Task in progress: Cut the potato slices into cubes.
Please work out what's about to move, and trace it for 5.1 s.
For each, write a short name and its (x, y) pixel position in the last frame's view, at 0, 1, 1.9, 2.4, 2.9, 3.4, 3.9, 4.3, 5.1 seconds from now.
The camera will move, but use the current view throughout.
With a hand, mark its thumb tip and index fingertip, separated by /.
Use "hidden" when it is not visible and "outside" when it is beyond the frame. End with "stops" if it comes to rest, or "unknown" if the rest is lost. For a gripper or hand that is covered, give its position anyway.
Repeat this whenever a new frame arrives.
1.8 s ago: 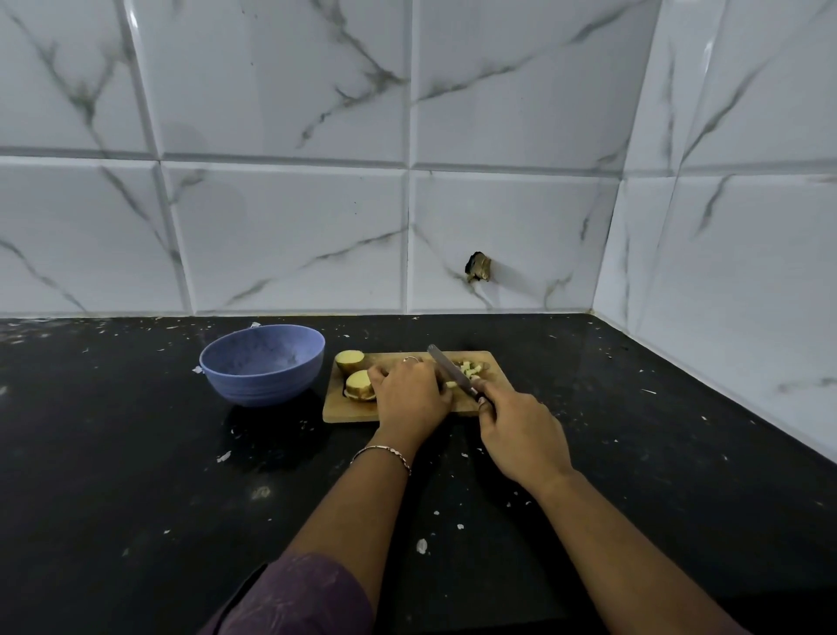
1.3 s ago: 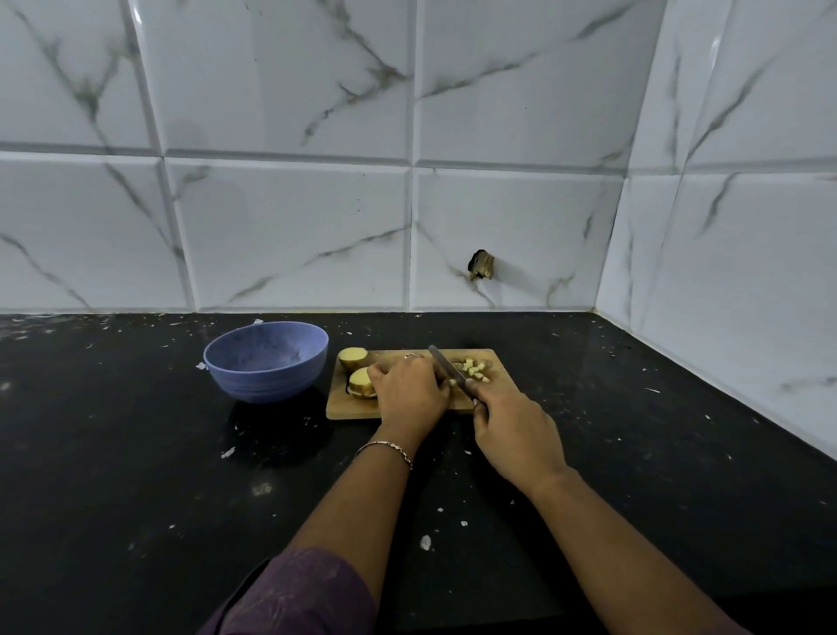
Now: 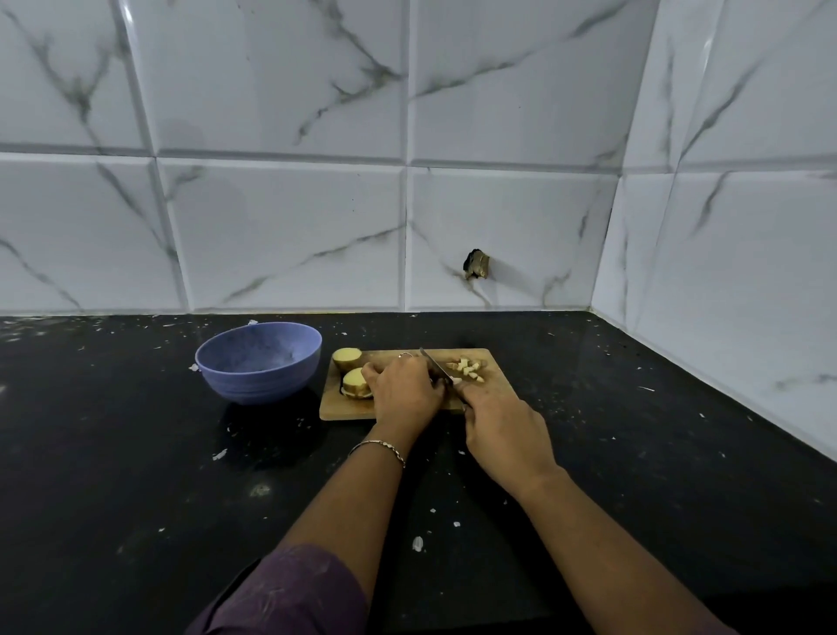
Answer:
left hand: (439, 371)/(435, 372) (420, 377)/(415, 368) (431, 374)/(426, 378) (436, 376)/(427, 381) (424, 377)/(420, 379) (426, 377)/(421, 380) (429, 376)/(425, 382) (429, 378)/(423, 379) (415, 368)/(420, 365)

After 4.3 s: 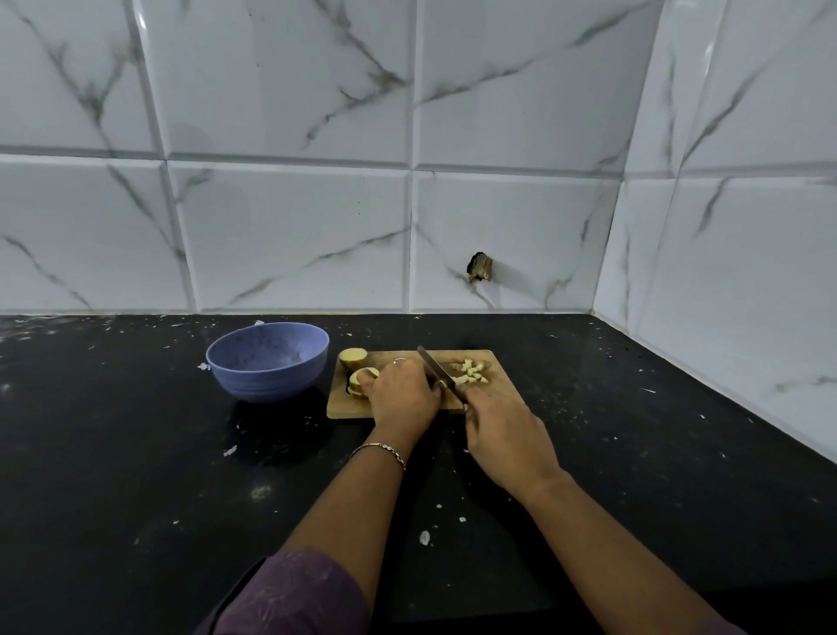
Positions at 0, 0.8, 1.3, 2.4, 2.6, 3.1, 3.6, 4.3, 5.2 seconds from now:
bunch of cut potato pieces: (441, 384) (439, 384) (415, 382) (438, 382) (437, 382) (440, 382) (439, 382) (452, 380) (452, 381)
left hand: (434, 378)/(428, 379) (420, 369)/(425, 366) (399, 368)/(400, 354) (426, 373)/(422, 378) (424, 374)/(422, 375) (419, 376)/(427, 378) (417, 377)/(424, 378) (427, 377)/(421, 371) (424, 377)/(417, 374)

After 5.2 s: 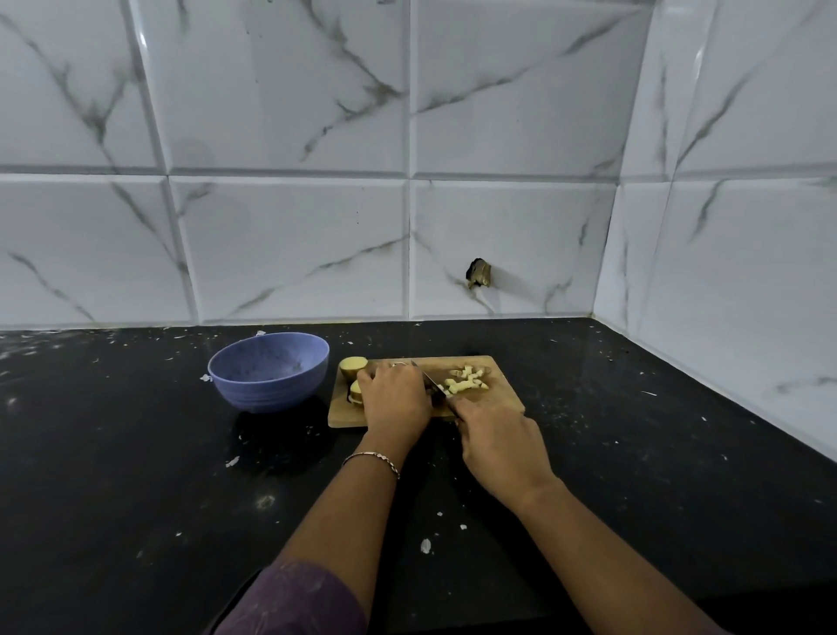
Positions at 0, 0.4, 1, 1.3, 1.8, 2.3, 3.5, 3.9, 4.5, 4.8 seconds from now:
small black-handled knife: (437, 388) (446, 384) (439, 389) (439, 398) (439, 385) (449, 395) (482, 386) (484, 387) (470, 377) (445, 389)
bunch of cut potato pieces: (452, 388) (452, 386) (453, 388) (449, 388) (456, 384) (455, 384) (477, 375) (484, 374) (467, 376) (467, 376)
left hand: (424, 384)/(417, 381) (422, 382)/(417, 383) (419, 382)/(416, 378) (422, 380)/(413, 379) (427, 382)/(422, 380) (426, 377)/(417, 375) (458, 386)/(466, 361) (466, 382)/(477, 362) (400, 343)/(409, 323) (353, 365)/(364, 352)
right hand: (461, 411)/(442, 384) (468, 408)/(456, 381) (457, 406)/(445, 385) (459, 410)/(442, 387) (461, 404)/(448, 380) (467, 406)/(455, 390) (485, 392)/(488, 378) (486, 390)/(491, 377) (483, 387)/(490, 381) (466, 403)/(471, 397)

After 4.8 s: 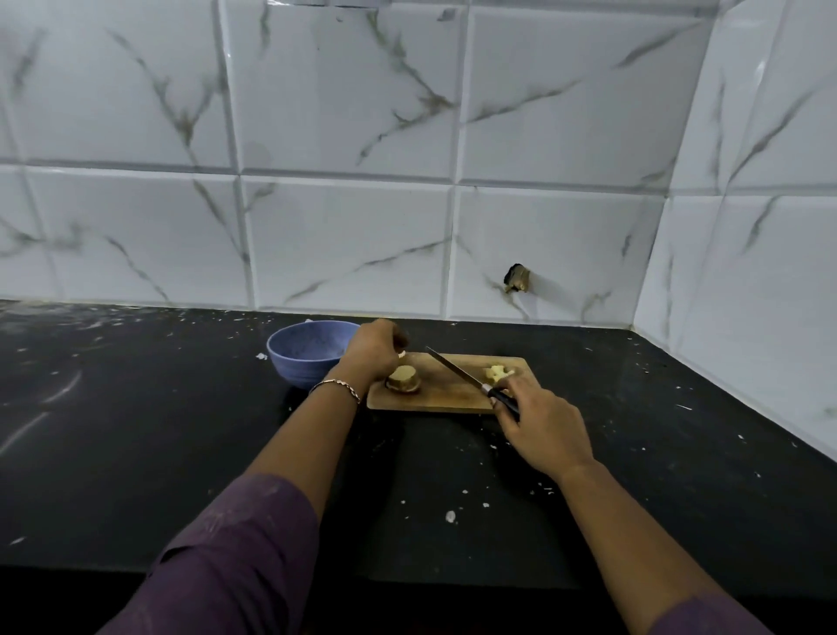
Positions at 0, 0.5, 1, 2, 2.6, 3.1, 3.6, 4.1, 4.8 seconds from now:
left hand: (392, 354)/(402, 343) (405, 374)/(407, 363) (403, 377)/(410, 355) (424, 369)/(407, 358) (418, 371)/(398, 357) (422, 371)/(413, 355) (415, 362)/(404, 352) (401, 353)/(387, 344) (430, 351)/(422, 351)

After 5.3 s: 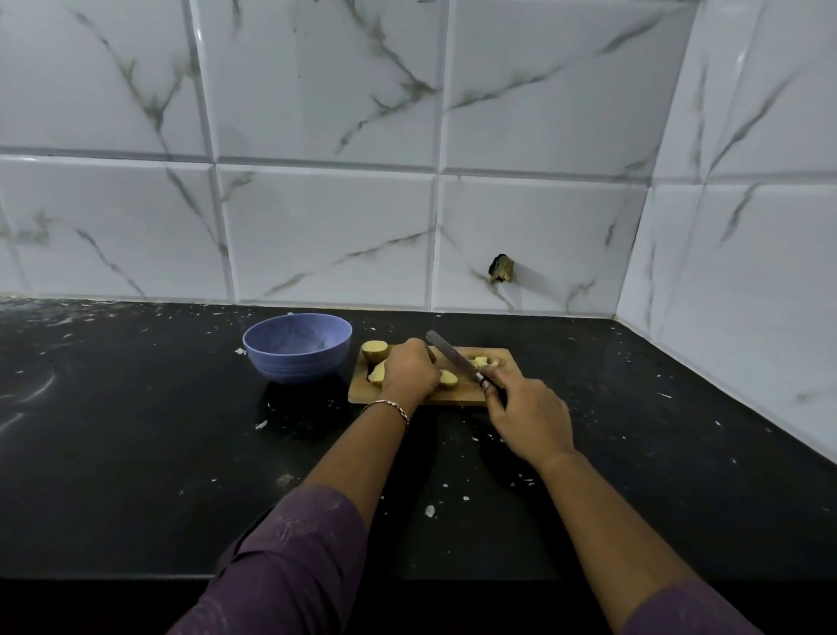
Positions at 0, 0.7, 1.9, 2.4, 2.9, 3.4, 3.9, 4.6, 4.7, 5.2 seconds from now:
small black-handled knife: (464, 365) (467, 375) (453, 380) (449, 378) (453, 381) (452, 384) (445, 378) (450, 371) (449, 369) (441, 378)
left hand: (436, 366)/(427, 356) (451, 389)/(443, 382) (440, 397)/(439, 384) (440, 401)/(441, 384) (450, 398)/(443, 375) (448, 399)/(444, 377) (445, 400)/(443, 377) (447, 397)/(439, 375) (441, 396)/(438, 376) (442, 393)/(439, 385)
right hand: (487, 379)/(480, 361) (489, 388)/(479, 370) (472, 414)/(461, 386) (465, 408)/(455, 392) (472, 405)/(461, 382) (469, 408)/(460, 385) (464, 413)/(453, 400) (468, 405)/(457, 382) (467, 406)/(457, 374) (458, 412)/(451, 377)

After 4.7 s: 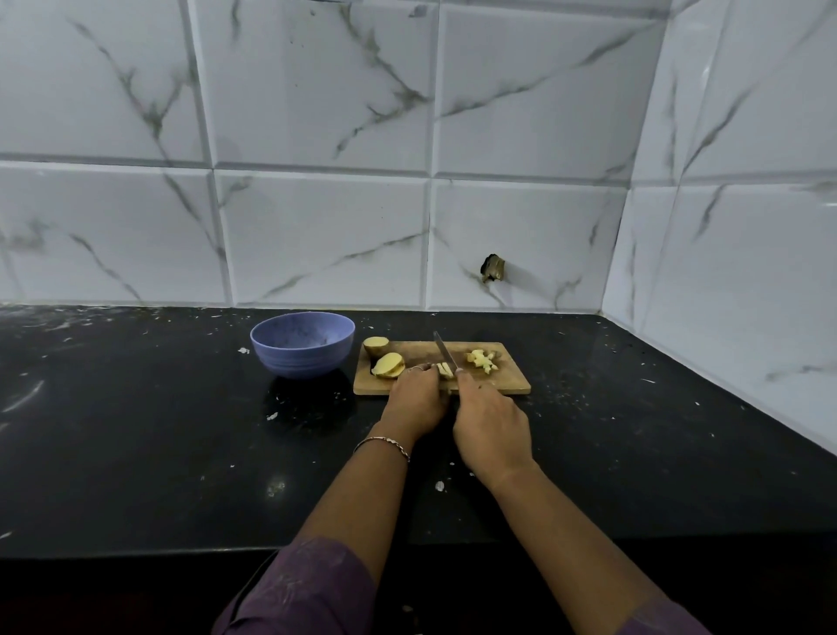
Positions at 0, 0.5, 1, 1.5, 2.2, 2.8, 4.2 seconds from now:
small black-handled knife: (450, 359) (443, 367) (439, 366) (444, 364) (459, 350) (466, 348) (462, 356)
left hand: (442, 387)/(438, 369) (442, 384)/(438, 377) (441, 386)/(440, 375) (445, 387)/(438, 374) (439, 377)/(433, 375) (454, 367)/(445, 343) (440, 358)/(443, 360)
right hand: (468, 392)/(457, 364) (460, 398)/(452, 366) (454, 398)/(444, 372) (467, 388)/(455, 358) (477, 365)/(467, 345) (486, 360)/(478, 342) (480, 369)/(473, 351)

